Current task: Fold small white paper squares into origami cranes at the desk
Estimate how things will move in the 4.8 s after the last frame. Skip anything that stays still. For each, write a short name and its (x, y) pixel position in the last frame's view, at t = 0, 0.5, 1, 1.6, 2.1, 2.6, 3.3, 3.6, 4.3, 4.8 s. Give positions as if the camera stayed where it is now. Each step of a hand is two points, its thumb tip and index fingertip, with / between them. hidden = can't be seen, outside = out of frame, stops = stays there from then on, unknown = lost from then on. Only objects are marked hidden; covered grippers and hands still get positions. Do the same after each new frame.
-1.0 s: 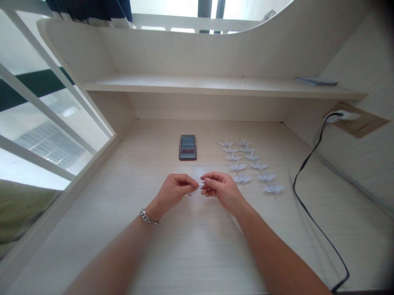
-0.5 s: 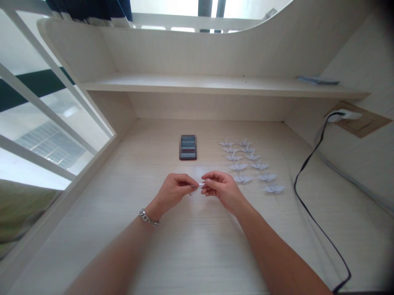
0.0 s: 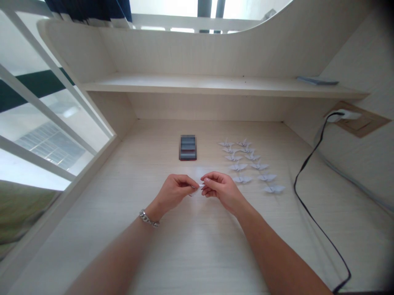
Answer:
left hand: (199, 189)/(200, 188) (200, 189)/(201, 187) (196, 186)/(201, 184) (199, 184)/(197, 181) (201, 189)/(200, 179) (198, 185)/(200, 180) (195, 188)/(198, 186) (197, 184)/(199, 180) (200, 187)/(197, 177) (200, 186)/(196, 176)
right hand: (204, 181)/(203, 181) (200, 184)/(200, 184) (201, 183)/(202, 182) (199, 184)/(198, 184) (202, 183)/(200, 180) (201, 185)/(199, 182) (199, 190)/(199, 187) (200, 187)/(199, 185) (201, 181)/(201, 185) (201, 182)/(201, 184)

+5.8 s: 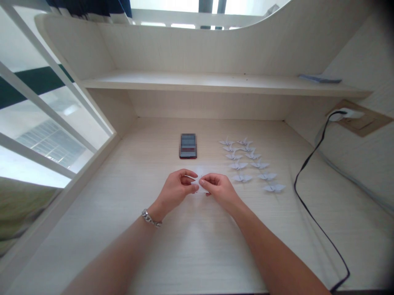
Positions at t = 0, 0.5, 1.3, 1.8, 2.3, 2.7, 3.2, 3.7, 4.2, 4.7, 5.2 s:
left hand: (200, 188)/(197, 178) (201, 189)/(199, 179) (200, 183)/(198, 176) (195, 178)/(192, 172) (198, 180)/(195, 174) (199, 180)/(194, 174) (199, 180)/(198, 177) (198, 180)/(199, 182) stops
right hand: (200, 182)/(199, 185) (201, 182)/(201, 184) (199, 183)/(200, 182) (202, 180)/(203, 185) (201, 181)/(202, 185) (201, 179)/(200, 185) (203, 178)/(202, 182) (205, 176)/(203, 181) (204, 180)/(201, 183) stops

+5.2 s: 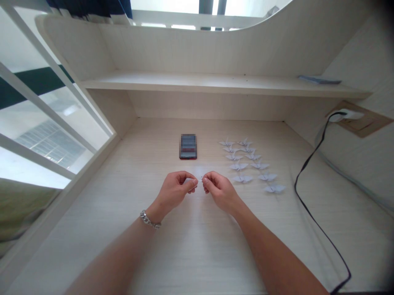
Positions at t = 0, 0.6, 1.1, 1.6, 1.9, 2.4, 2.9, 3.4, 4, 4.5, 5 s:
small white folded paper: (199, 180) (199, 180) (199, 181) (197, 186) (197, 187) (197, 185) (198, 185) (198, 185) (198, 184) (200, 192) (201, 193)
left hand: (198, 181)/(199, 184) (199, 181)/(199, 184) (199, 181)/(200, 183) (198, 187)/(200, 189) (198, 188)/(200, 190) (196, 185)/(197, 188) (197, 185)/(197, 188) (197, 185)/(198, 189) (198, 183)/(199, 186) (196, 192)/(199, 197) (194, 193)/(196, 199)
right hand: (204, 180)/(203, 185) (204, 180)/(204, 186) (204, 180)/(203, 183) (204, 188)/(202, 192) (204, 190)/(203, 193) (206, 188)/(202, 190) (204, 187)/(202, 190) (205, 188)/(203, 191) (202, 183)/(201, 186) (204, 190)/(203, 194) (208, 190)/(207, 194)

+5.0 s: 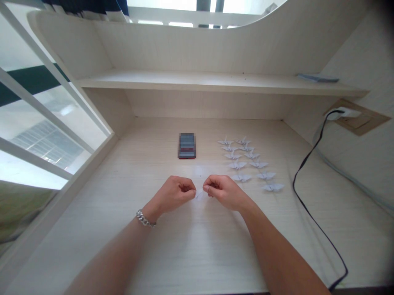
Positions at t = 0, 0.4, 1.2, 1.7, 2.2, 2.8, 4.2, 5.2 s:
small white folded paper: (199, 193) (199, 195) (200, 194) (201, 181) (199, 189) (199, 184) (198, 185) (197, 189)
left hand: (193, 193)/(194, 198) (194, 194)/(196, 201) (195, 194)/(198, 200) (199, 178)/(198, 179) (199, 185)/(199, 189) (199, 183)/(198, 182) (198, 187)/(199, 191) (200, 190)/(200, 196)
right hand: (206, 189)/(206, 193) (204, 191)/(203, 196) (206, 190)/(205, 194) (207, 178)/(205, 182) (206, 188)/(203, 191) (203, 182)/(203, 187) (203, 185)/(202, 183) (204, 189)/(202, 188)

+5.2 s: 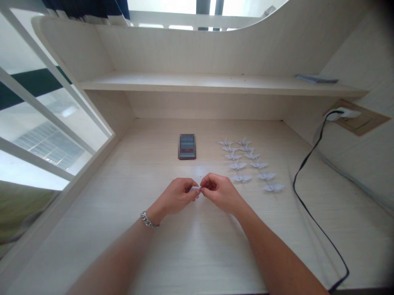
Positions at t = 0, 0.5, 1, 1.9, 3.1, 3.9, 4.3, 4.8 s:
small white folded paper: (197, 189) (197, 191) (198, 190) (198, 192) (199, 177) (196, 181) stops
left hand: (200, 191)/(200, 196) (198, 192)/(199, 198) (199, 190)/(199, 194) (199, 192)/(203, 196) (197, 179)/(199, 182) (195, 176)/(197, 180) (197, 178)/(197, 182) (199, 180)/(198, 175)
right hand: (204, 190)/(202, 189) (207, 195)/(203, 191) (204, 189)/(202, 194) (207, 190)/(205, 196) (200, 180)/(204, 171) (200, 177)/(197, 182) (201, 178)/(201, 181) (204, 177)/(202, 179)

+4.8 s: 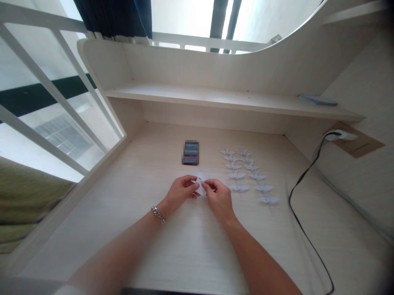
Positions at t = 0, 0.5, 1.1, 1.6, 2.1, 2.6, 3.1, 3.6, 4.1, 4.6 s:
small white folded paper: (200, 187) (195, 188) (196, 190) (197, 191) (196, 188) (193, 191) (193, 189) (194, 186) (196, 188) (198, 192)
left hand: (200, 185)/(199, 181) (196, 188)/(196, 182) (196, 189)/(195, 184) (194, 189)/(196, 184) (196, 188)/(194, 186) (197, 192)/(196, 185) (193, 182)/(196, 187) (194, 187)/(195, 186) (196, 190)/(197, 188) (194, 193)/(198, 190)
right hand: (204, 183)/(203, 185) (201, 185)/(197, 186) (201, 187)/(200, 189) (201, 188)/(197, 189) (203, 184)/(201, 182) (201, 186)/(198, 185) (199, 186)/(196, 188) (199, 190)/(196, 185) (203, 186)/(199, 184) (204, 186)/(200, 185)

